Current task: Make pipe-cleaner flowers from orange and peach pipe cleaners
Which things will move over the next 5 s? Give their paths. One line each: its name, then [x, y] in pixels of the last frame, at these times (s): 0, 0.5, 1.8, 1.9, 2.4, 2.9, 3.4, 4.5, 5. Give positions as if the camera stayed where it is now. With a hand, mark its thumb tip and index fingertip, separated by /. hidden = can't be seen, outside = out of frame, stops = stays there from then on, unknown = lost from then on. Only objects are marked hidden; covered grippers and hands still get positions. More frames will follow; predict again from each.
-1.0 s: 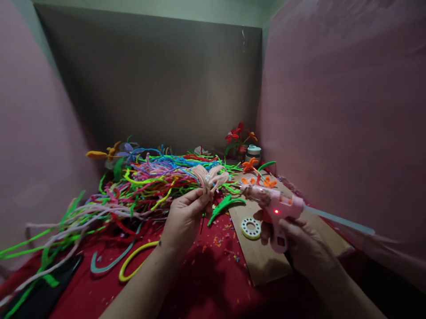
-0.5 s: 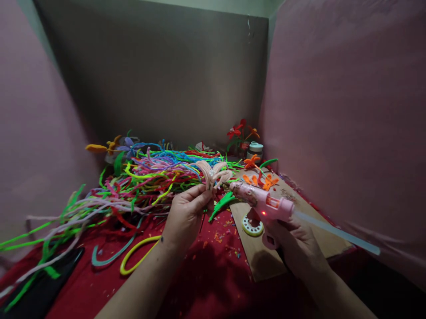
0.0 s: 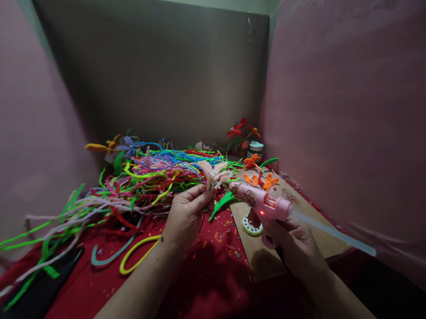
peach pipe-cleaner flower: [213, 175] [214, 175] [213, 176] [213, 175] [213, 175] [218, 178] [219, 178] [221, 184] [221, 183]
pink hot glue gun: [266, 207] [267, 209] [282, 209] [282, 205] [288, 200] [297, 204] stops
left hand: [214, 190]/[215, 201] [216, 191]/[217, 198] [215, 191]/[216, 199] [215, 191]/[216, 198] [217, 191]/[217, 197] [223, 195]/[226, 198] [223, 193]/[224, 193] [229, 203]/[226, 204] [228, 204]/[227, 202]
right hand: [263, 220]/[251, 219] [263, 222]/[251, 220] [279, 224]/[272, 213] [285, 220]/[280, 201] [291, 203]/[289, 195] [237, 199]/[230, 194] [233, 196]/[230, 205] [221, 197]/[222, 204] [222, 196]/[218, 192]

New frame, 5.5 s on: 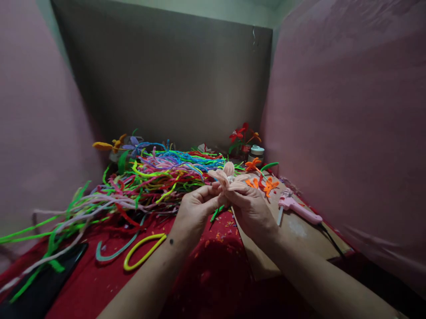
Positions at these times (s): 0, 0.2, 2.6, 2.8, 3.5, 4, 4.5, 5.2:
peach pipe-cleaner flower: [227, 179] [225, 173] [222, 183] [226, 178] [218, 182] [217, 180] [204, 172] [206, 180]
tape roll with white perforated core: [251, 227] [251, 227] [251, 227] [251, 227] [251, 227] [251, 227] [251, 227] [245, 204]
left hand: [230, 197]/[229, 193] [214, 187]/[198, 161] [211, 179]/[211, 180] [222, 188]/[222, 187] [230, 191]/[226, 194] [230, 190]/[230, 185] [215, 179]/[215, 181] [213, 186]/[214, 186]
right hand: [225, 188]/[225, 200] [222, 182]/[223, 196] [227, 193]/[223, 197] [229, 184]/[229, 187] [228, 192]/[227, 191] [228, 192]/[233, 190] [241, 199]/[239, 198] [245, 205]/[236, 192]

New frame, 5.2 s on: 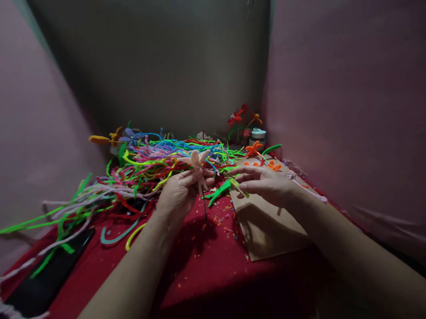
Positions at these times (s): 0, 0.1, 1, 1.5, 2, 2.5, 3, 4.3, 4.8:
peach pipe-cleaner flower: [197, 165] [194, 163] [202, 165] [203, 165] [205, 166] [211, 171] [219, 174] [224, 170] [224, 171]
tape roll with white perforated core: [238, 187] [230, 181] [228, 186] [234, 189] [236, 191] hidden hidden [237, 195] hidden
left hand: [204, 170]/[206, 170] [201, 169]/[203, 168] [210, 173]/[212, 171] [214, 174]/[214, 174] [216, 176]/[215, 175] [218, 177]/[219, 180] [227, 184]/[224, 188] [224, 181]/[224, 197] [223, 180]/[222, 195]
right hand: [238, 187]/[230, 176] [229, 177]/[222, 168] [222, 179]/[215, 176] [223, 184]/[217, 182] [222, 179]/[223, 190] [226, 176]/[226, 182] [221, 179]/[226, 188] [227, 179]/[225, 180] [226, 181]/[222, 181]

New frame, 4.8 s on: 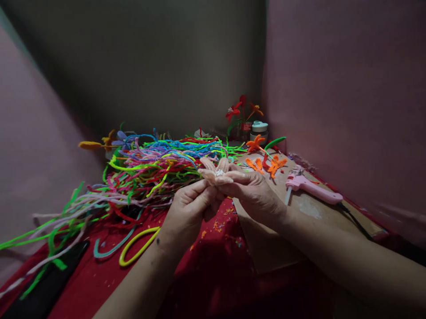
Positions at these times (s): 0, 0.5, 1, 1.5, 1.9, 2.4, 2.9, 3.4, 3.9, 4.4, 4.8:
peach pipe-cleaner flower: [219, 174] [226, 198] [221, 170] [221, 170] [218, 171] [217, 168] [220, 172] [214, 170] [219, 176] [221, 176] [222, 173]
left hand: [218, 185]/[219, 201] [220, 210]/[210, 232] [216, 191]/[221, 187] [220, 194]/[222, 185] [213, 191]/[216, 190] [215, 188]/[215, 185] [213, 190]/[217, 191] [211, 181]/[211, 191] [219, 187]/[213, 201] [213, 188]/[212, 190] [222, 193]/[219, 191]
right hand: [221, 186]/[217, 186] [224, 212]/[223, 209] [221, 182]/[220, 186] [220, 184]/[219, 184] [222, 179]/[220, 178] [220, 181]/[219, 181] [218, 182]/[219, 185] [219, 183]/[216, 178] [219, 188]/[214, 190] [216, 185]/[214, 187] [220, 180]/[215, 183]

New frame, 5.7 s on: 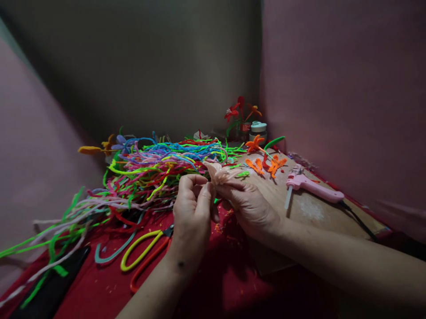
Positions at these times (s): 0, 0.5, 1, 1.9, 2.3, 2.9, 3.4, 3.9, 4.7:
peach pipe-cleaner flower: [219, 175] [221, 174] [214, 170] [214, 172] [208, 169] [213, 171] [217, 173] [216, 174] [220, 175]
left hand: [213, 184]/[209, 188] [219, 194]/[222, 197] [211, 188]/[210, 195] [210, 188]/[209, 195] [208, 181]/[199, 190] [214, 182]/[206, 191] [213, 182]/[210, 193] [222, 186]/[211, 194] [223, 186]/[213, 194]
right hand: [217, 186]/[214, 185] [221, 183]/[218, 188] [218, 184]/[211, 184] [219, 179]/[222, 197] [221, 182]/[218, 196] [226, 191]/[222, 196] [227, 186]/[227, 190] [218, 187]/[221, 198] [217, 186]/[217, 192]

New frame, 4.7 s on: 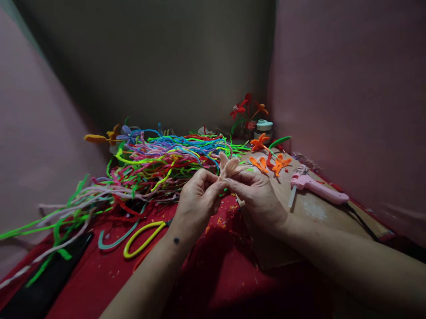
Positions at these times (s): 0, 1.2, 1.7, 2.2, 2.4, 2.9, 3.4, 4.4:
tape roll with white perforated core: [240, 200] [243, 195] hidden hidden hidden hidden [245, 184] hidden
left hand: [230, 179]/[220, 187] [230, 183]/[230, 190] [221, 190]/[226, 177] [220, 183]/[225, 177] [223, 180]/[226, 177] [231, 182]/[228, 193] [231, 181]/[226, 174] [225, 175]/[223, 177]
right hand: [224, 179]/[224, 185] [229, 182]/[237, 180] [229, 178]/[235, 181] [227, 179]/[222, 179] [230, 177]/[224, 171] [233, 183]/[231, 184] [232, 173]/[237, 174] [231, 167]/[224, 171]

